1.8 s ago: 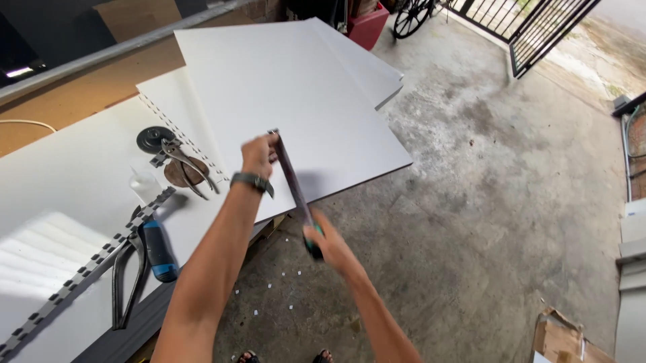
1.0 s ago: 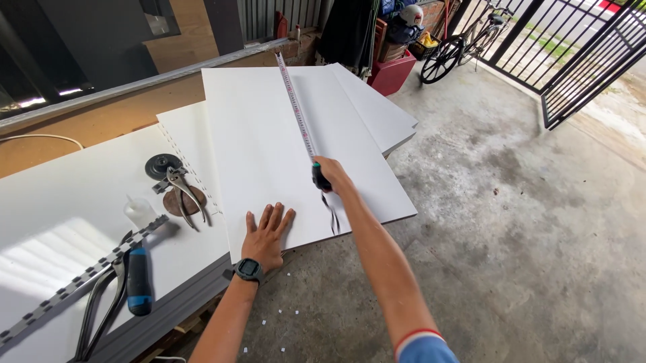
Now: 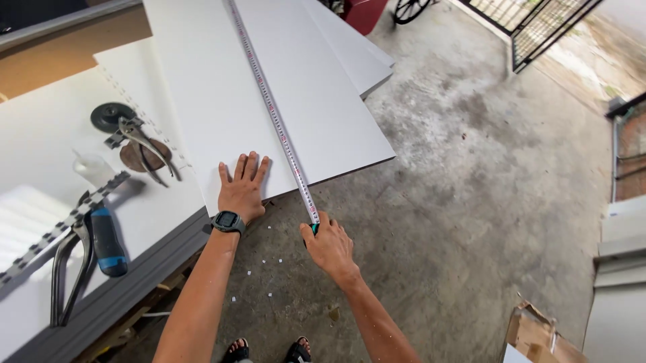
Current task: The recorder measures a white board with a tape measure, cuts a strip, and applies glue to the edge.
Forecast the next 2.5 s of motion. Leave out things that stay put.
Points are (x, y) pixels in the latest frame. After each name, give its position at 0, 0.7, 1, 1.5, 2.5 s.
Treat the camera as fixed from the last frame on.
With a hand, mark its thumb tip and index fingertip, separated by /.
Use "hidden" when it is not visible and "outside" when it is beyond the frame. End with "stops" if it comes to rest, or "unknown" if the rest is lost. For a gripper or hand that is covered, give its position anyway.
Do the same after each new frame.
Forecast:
green and black tape measure: (313, 231) (310, 229) (310, 227) (315, 223) (435, 178)
left hand: (256, 208)/(268, 159) (256, 204)/(265, 156) (267, 204)/(265, 157) (254, 200)/(268, 159) (284, 239)/(228, 240)
right hand: (304, 229)/(320, 220) (298, 229)/(321, 213) (298, 228)/(320, 212) (309, 216)/(324, 213) (434, 162)/(421, 162)

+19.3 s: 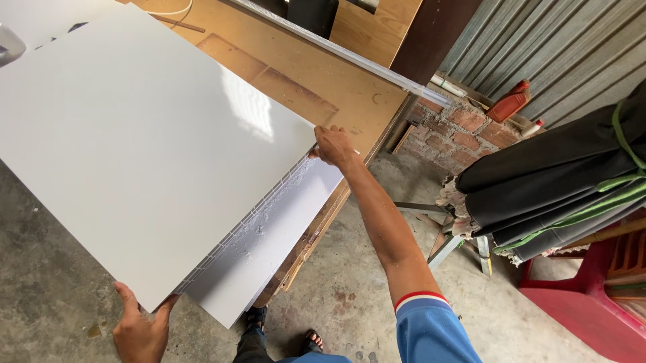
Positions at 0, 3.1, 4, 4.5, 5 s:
green and black tape measure: hidden (263, 356) (282, 360) (225, 337) outside
white rectangular board: (151, 151) (219, 188) (277, 166) (273, 152) (236, 159)
left hand: (173, 295)/(115, 284) (153, 31)/(145, 33) (71, 82)/(75, 74) (57, 112)/(58, 90) (84, 91)/(94, 70)
right hand: (310, 158)/(320, 139) (248, 343)/(269, 347) (298, 316)/(323, 353) (241, 306)/(263, 334) (61, 356)/outside

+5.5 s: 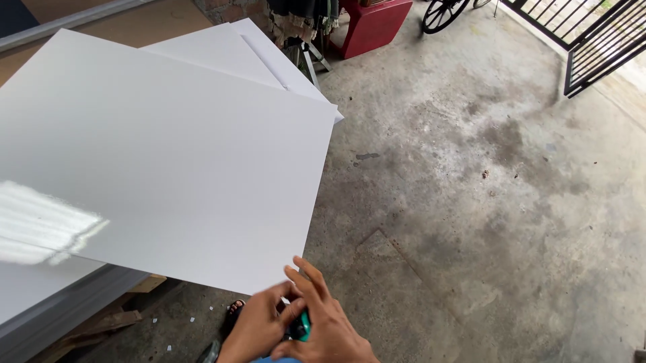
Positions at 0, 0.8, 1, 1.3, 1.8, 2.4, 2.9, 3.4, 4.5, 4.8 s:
green and black tape measure: (299, 325) (405, 296) (352, 245) (331, 234) (321, 231) (321, 219) (347, 238) (278, 336) (294, 192) (341, 235)
white rectangular board: (172, 156) (172, 156) (183, 147) (176, 143) (147, 129) (178, 121) (191, 136) (197, 134) (186, 151) (193, 134)
left hand: (298, 298)/(297, 296) (4, 181)/(9, 188) (29, 186)/outside (19, 184)/outside outside (46, 184)/(47, 190) (29, 159)/outside (28, 176)/outside (211, 286)/(220, 284) (260, 234)/(272, 237)
right hand: (274, 347)/(292, 268) (391, 284)/(394, 283) (335, 232)/(344, 238) (310, 221)/(317, 223) (307, 223)/(308, 219) (299, 215)/(307, 213) (333, 230)/(340, 236) (275, 316)/(273, 330) (289, 166)/(288, 175) (337, 209)/(330, 218)

